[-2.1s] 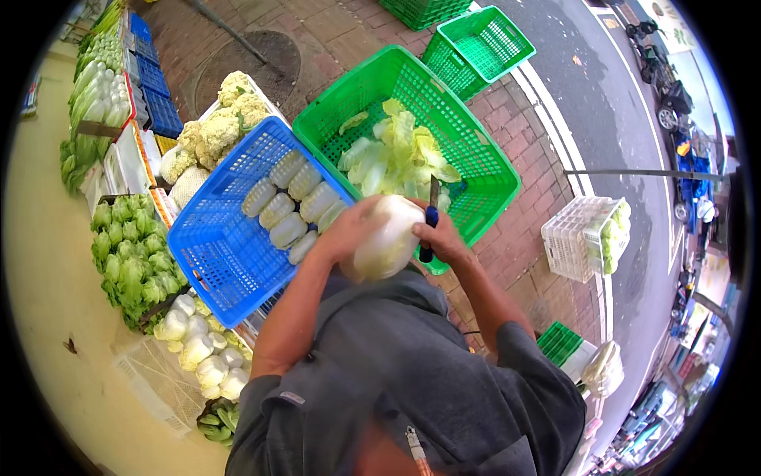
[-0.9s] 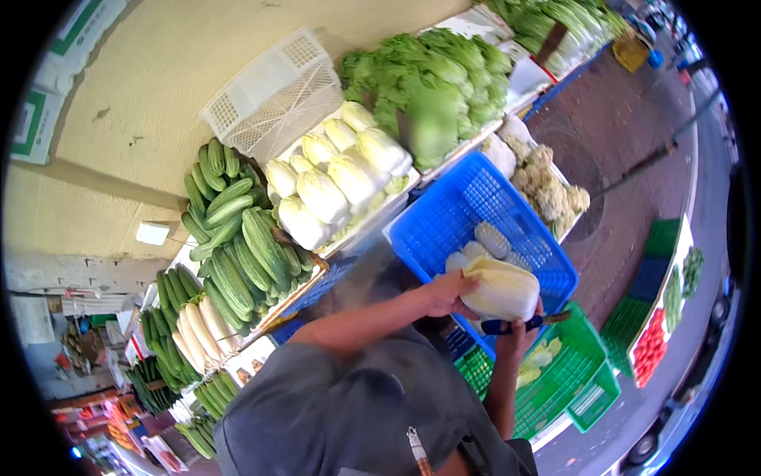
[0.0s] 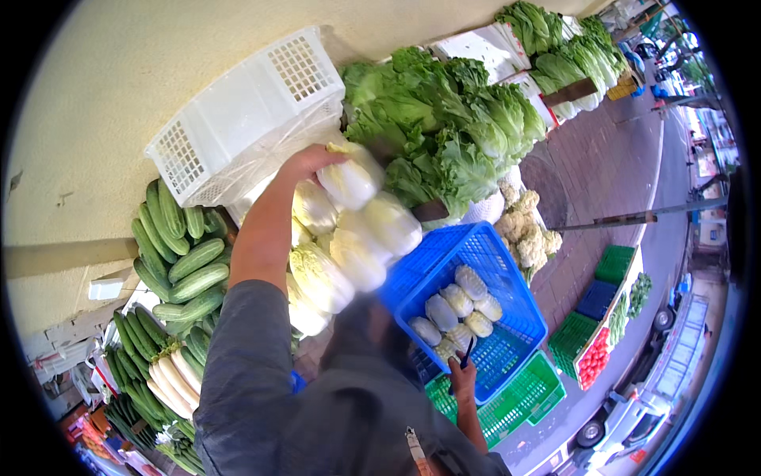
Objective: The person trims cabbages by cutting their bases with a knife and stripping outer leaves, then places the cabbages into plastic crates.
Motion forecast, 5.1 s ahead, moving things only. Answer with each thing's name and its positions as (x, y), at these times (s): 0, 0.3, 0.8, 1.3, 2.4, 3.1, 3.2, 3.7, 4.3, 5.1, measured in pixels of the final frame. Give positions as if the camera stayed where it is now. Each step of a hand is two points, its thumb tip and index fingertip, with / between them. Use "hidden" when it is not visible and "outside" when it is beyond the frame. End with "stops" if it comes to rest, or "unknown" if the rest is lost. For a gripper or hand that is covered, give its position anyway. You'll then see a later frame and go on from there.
blue-handled knife: (464, 361) (459, 365) (463, 375) (448, 427) (460, 404) (494, 408) (497, 411) (492, 414) (479, 415) (487, 414)
napa cabbage: (426, 331) (426, 331) (426, 331) (419, 327) (463, 342) (504, 399) (506, 399) (506, 412) (495, 412) (498, 403)
left hand: (347, 159)/(346, 159) (352, 156)/(334, 152) (411, 256)/(415, 248) (409, 330)/(405, 314) (455, 341)/(448, 333) (495, 408)/(505, 387) (496, 407)/(508, 388) (496, 416)/(508, 403) (484, 416)/(497, 400) (499, 401)/(500, 393)
right hand: (451, 360)/(458, 352) (447, 362)/(453, 356) (452, 372)/(452, 368) (442, 418)/(446, 413) (453, 401)/(460, 393) (490, 406)/(497, 396) (493, 411)/(505, 403) (492, 417)/(493, 413) (475, 421)/(474, 419) (488, 411)/(489, 408)

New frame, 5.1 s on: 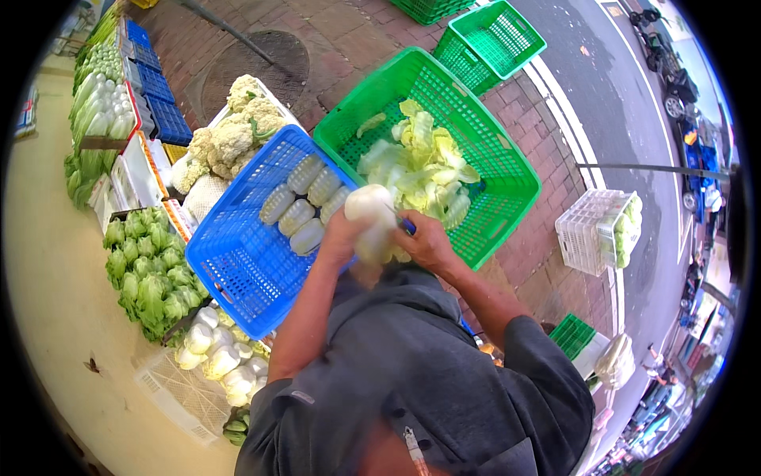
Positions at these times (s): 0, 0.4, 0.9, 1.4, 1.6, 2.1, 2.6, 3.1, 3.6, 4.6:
blue-handled knife: (405, 224) (441, 186) (364, 199) (286, 243) (272, 248) (286, 260) (297, 273) (349, 254) (431, 267) (387, 247)
napa cabbage: (372, 221) (354, 245) (351, 243) (258, 300) (232, 341) (211, 379) (204, 373) stops
left hand: (371, 218)/(373, 199) (341, 235)/(361, 213) (319, 233)/(329, 219) (239, 298)/(255, 271) (223, 340)/(223, 311) (223, 380)/(206, 369) (229, 380)/(204, 372) (287, 279)/(276, 265) (330, 248)/(319, 229) (316, 253)/(287, 225)
right hand: (393, 230)/(397, 218) (433, 189)/(442, 173) (356, 214)/(341, 206) (279, 261)/(275, 254) (273, 267)/(272, 256) (283, 276)/(286, 266) (292, 290)/(296, 278) (333, 267)/(339, 257) (417, 270)/(415, 258) (377, 250)/(377, 236)

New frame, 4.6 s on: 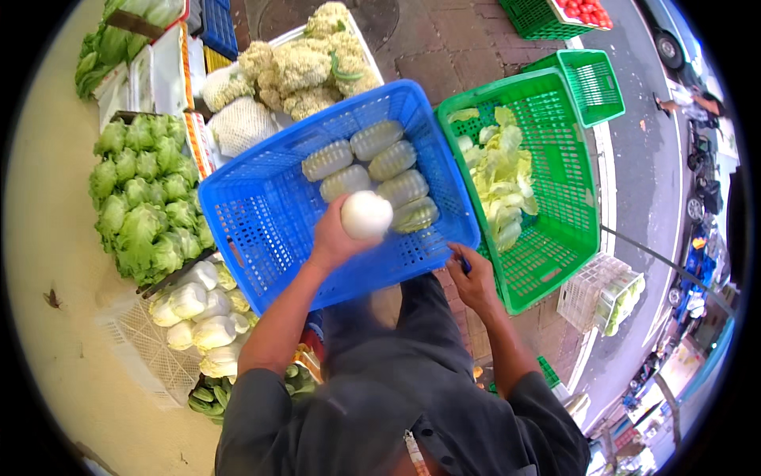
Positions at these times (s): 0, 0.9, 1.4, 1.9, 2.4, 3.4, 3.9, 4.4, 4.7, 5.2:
blue-handled knife: (463, 262) (523, 238) (499, 261) (503, 260) (506, 253) (323, 264) (240, 260) (212, 259) (198, 251) (205, 259)
napa cabbage: (365, 217) (463, 278) (479, 275) (488, 285) (495, 278) (305, 318) (217, 293) (191, 285) (182, 281) (183, 281)
left hand: (376, 241)/(349, 196) (468, 284)/(475, 236) (484, 292)/(481, 235) (488, 303)/(494, 253) (493, 296)/(494, 244) (325, 328)/(301, 276) (176, 312)/(171, 306) (221, 299)/(199, 295) (224, 302)/(202, 301) (225, 303)/(205, 301)
right hand: (451, 261)/(453, 245) (513, 242)/(523, 212) (503, 269)/(504, 253) (505, 265)/(502, 256) (506, 261)/(504, 254) (321, 292)/(312, 268) (230, 269)/(235, 264) (204, 275)/(205, 253) (204, 283)/(194, 249) (207, 283)/(197, 249)

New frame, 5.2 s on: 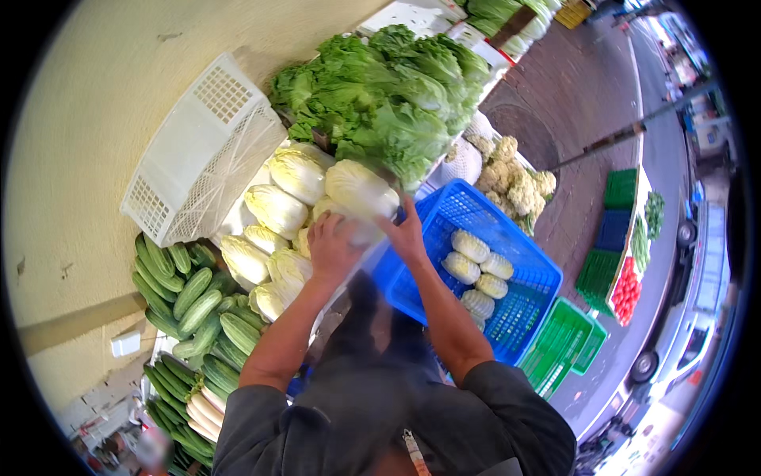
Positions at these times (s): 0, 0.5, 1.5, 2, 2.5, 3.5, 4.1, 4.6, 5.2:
blue-handled knife: (401, 208) (470, 291) (413, 202) (377, 162) (378, 163) (498, 339) (501, 405) (498, 394) (522, 351)
napa cabbage: (461, 268) (461, 268) (461, 268) (461, 268) (461, 268) (461, 268) (449, 265) (451, 269) (519, 337)
left hand: (362, 246)/(353, 224) (376, 211)/(355, 178) (366, 202)/(350, 172) (378, 203)/(356, 172) (378, 207)/(356, 180) (401, 239)/(391, 221) (442, 281)/(457, 258) (447, 280)/(452, 257) (508, 352)/(519, 319)
right hand: (376, 220)/(397, 193) (453, 287)/(459, 280) (409, 210)/(412, 198) (373, 169)/(382, 165) (375, 172)/(384, 165) (488, 335)/(486, 331) (493, 396)/(493, 392) (492, 387)/(491, 382) (520, 355)/(527, 349)

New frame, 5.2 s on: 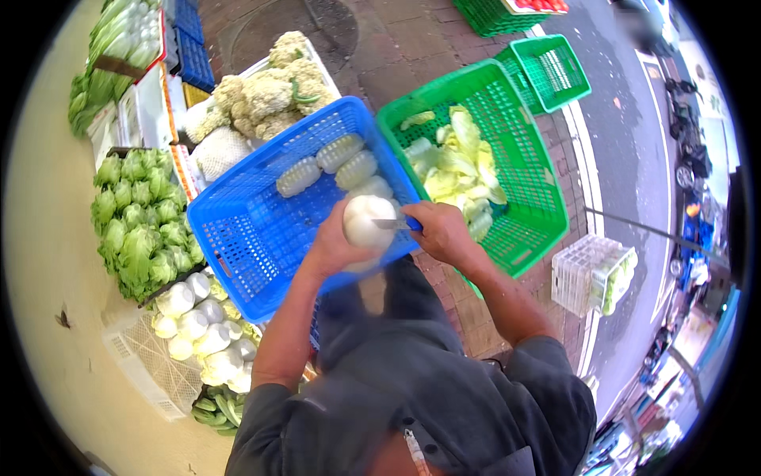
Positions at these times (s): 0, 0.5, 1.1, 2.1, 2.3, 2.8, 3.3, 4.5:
blue-handled knife: (405, 224) (445, 242) (449, 233) (475, 218) (482, 211) (408, 182) (373, 223) (404, 252)
napa cabbage: (369, 226) (422, 249) (437, 239) (432, 241) (401, 246) (207, 333) (198, 369) (194, 362)
left hand: (377, 252)/(361, 202) (427, 272)/(427, 225) (443, 258)/(436, 215) (442, 268)/(435, 216) (416, 266)/(395, 215) (223, 334)/(195, 317) (209, 375)/(186, 358) (278, 253)/(265, 240)
right hand: (410, 229)/(408, 214) (446, 246)/(448, 242) (451, 241)/(453, 237) (475, 225)/(472, 219) (470, 218)/(467, 216) (404, 196)/(403, 193) (367, 236)/(370, 234) (393, 261)/(396, 255)

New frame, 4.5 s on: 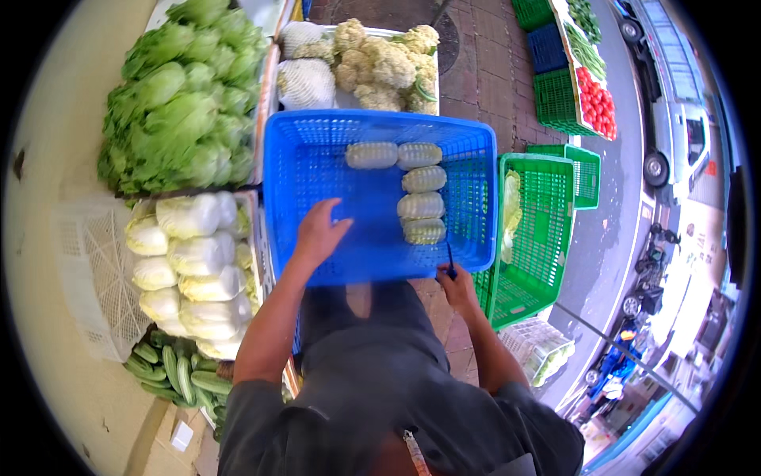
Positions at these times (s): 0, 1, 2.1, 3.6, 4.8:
blue-handled knife: (452, 269) (484, 315) (514, 285) (511, 280) (508, 281)
napa cabbage: (371, 155) (367, 166) (506, 268) (522, 296) (518, 295)
left hand: (345, 220)/(333, 198) (370, 183)/(354, 155) (502, 275)/(503, 238) (514, 307)/(513, 272) (511, 309)/(510, 273)
right hand: (440, 274)/(441, 269) (473, 311)/(470, 308) (506, 280)/(513, 268) (511, 282)/(512, 281) (503, 286)/(502, 284)

